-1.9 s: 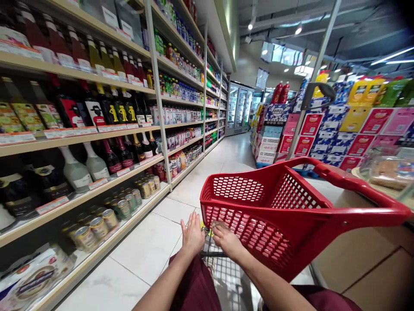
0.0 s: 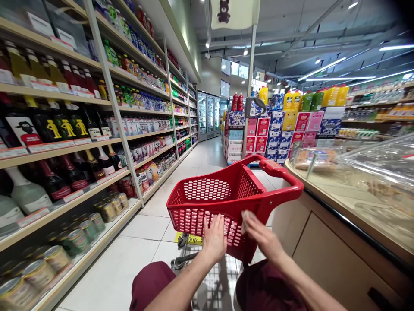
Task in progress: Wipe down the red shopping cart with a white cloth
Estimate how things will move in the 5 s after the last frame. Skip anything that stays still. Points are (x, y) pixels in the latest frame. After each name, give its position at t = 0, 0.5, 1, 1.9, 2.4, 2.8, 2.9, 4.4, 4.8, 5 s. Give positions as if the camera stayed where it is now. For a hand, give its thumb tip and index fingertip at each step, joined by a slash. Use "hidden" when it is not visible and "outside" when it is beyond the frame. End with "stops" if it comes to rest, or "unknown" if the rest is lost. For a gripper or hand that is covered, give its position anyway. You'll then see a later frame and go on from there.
white cloth: (246, 220) (284, 191) (263, 196) (242, 200) (242, 201) (250, 192) (254, 191) (217, 204) (214, 204) (214, 199)
left hand: (226, 235)/(224, 217) (234, 231)/(235, 212) (220, 222)/(220, 202) (223, 223)/(220, 203) (223, 225)/(221, 204) (223, 226)/(221, 205) (223, 226)/(221, 205) (203, 225)/(201, 206) (203, 219)/(202, 204) (220, 208)/(221, 195)
right hand: (252, 229)/(243, 224) (282, 206)/(274, 197) (278, 203)/(268, 195) (253, 200)/(245, 193) (252, 201)/(242, 195) (256, 196)/(251, 189) (259, 197)/(253, 190) (227, 205)/(222, 199) (218, 206)/(217, 197) (216, 204)/(219, 188)

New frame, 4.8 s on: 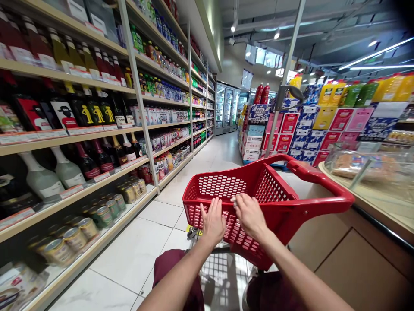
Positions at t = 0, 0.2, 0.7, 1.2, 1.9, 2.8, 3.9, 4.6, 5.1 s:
white cloth: (235, 201) (237, 196) (225, 201) (215, 198) (220, 198) (247, 198) (243, 205) (187, 203) (198, 207)
left hand: (222, 216)/(221, 199) (243, 207)/(243, 193) (212, 204)/(217, 196) (204, 203)/(210, 196) (216, 203)/(222, 196) (241, 203)/(247, 196) (227, 209)/(234, 201) (185, 209)/(192, 200) (187, 219)/(186, 204)
right hand: (241, 204)/(239, 195) (238, 202)/(243, 185) (248, 208)/(246, 199) (253, 207)/(250, 202) (271, 204)/(264, 198) (305, 203)/(301, 189) (265, 212)/(257, 199) (245, 213)/(238, 204) (195, 215)/(193, 204)

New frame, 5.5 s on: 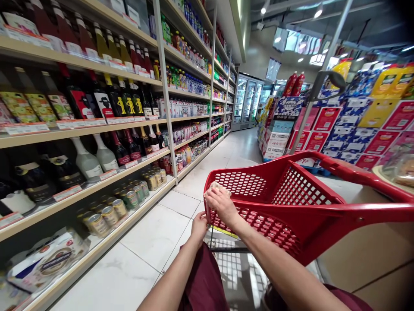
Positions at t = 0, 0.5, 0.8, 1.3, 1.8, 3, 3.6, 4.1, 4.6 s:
red shopping cart: (281, 207) (281, 207) (281, 207) (281, 207) (281, 207) (281, 207) (278, 200) (275, 207) (260, 201)
white cloth: (215, 189) (220, 209) (232, 202) (243, 208) (261, 224) (397, 200) (339, 201) (334, 195) (296, 193)
left hand: (209, 218)/(209, 211) (210, 219)/(209, 214) (215, 218)/(214, 214) (229, 223)/(230, 217) (243, 227)/(246, 219) (290, 233)/(295, 225) (266, 212)/(270, 197) (255, 208)/(256, 204) (238, 204)/(237, 203)
right hand: (213, 207)/(207, 203) (219, 224)/(217, 225) (228, 220)/(222, 218) (244, 224)/(239, 224) (269, 234)/(261, 232) (390, 236)/(372, 224) (377, 219)/(355, 209) (338, 211)/(327, 199) (309, 205)/(297, 197)

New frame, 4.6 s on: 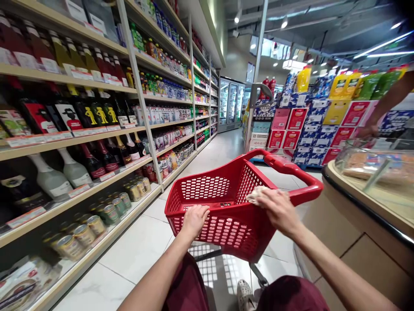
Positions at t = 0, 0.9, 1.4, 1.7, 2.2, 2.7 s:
red shopping cart: (226, 207) (148, 209) (127, 222) (112, 231) (99, 248) (61, 281)
white cloth: (256, 196) (159, 210) (134, 219) (138, 206) (85, 258) outside
left hand: (209, 212)/(208, 210) (131, 241)/(134, 240) (94, 262)/(101, 255) (76, 273)/(85, 262) outside/(23, 310) outside
right hand: (267, 207)/(258, 200) (167, 215)/(157, 213) (148, 212)/(137, 215) (138, 215)/(128, 215) (102, 253)/(82, 256) (68, 298)/outside

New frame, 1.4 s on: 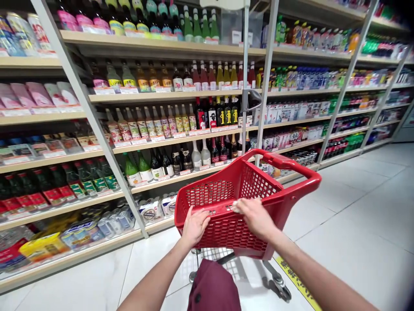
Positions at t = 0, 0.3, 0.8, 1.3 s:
red shopping cart: (233, 206) (224, 205) (215, 211) (200, 217)
white cloth: (237, 206) (243, 197) (205, 211) (184, 226)
left hand: (209, 218)/(212, 215) (200, 216)/(204, 212) (179, 222)/(182, 215) (164, 237)/(167, 229)
right hand: (250, 208)/(240, 204) (242, 205)/(234, 199) (213, 215)/(204, 208) (196, 228)/(184, 222)

